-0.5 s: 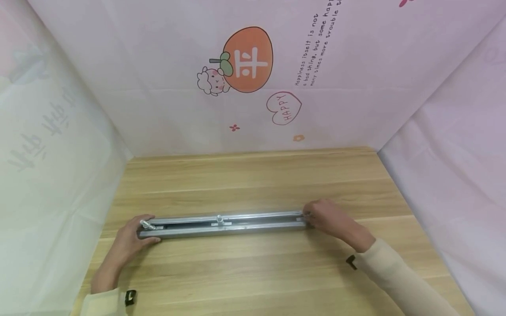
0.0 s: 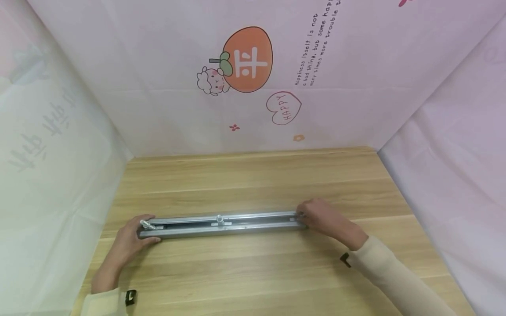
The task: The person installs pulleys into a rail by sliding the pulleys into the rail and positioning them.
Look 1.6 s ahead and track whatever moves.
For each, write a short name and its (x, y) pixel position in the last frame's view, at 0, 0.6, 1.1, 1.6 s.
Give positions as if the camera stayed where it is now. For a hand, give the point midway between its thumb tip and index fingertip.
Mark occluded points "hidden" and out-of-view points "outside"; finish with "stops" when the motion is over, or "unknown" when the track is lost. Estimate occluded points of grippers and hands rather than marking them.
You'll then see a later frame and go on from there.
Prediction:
small metal pulley: (298, 218) (291, 217) (288, 219) (284, 218)
right hand: (303, 219) (298, 218) (294, 218) (290, 219)

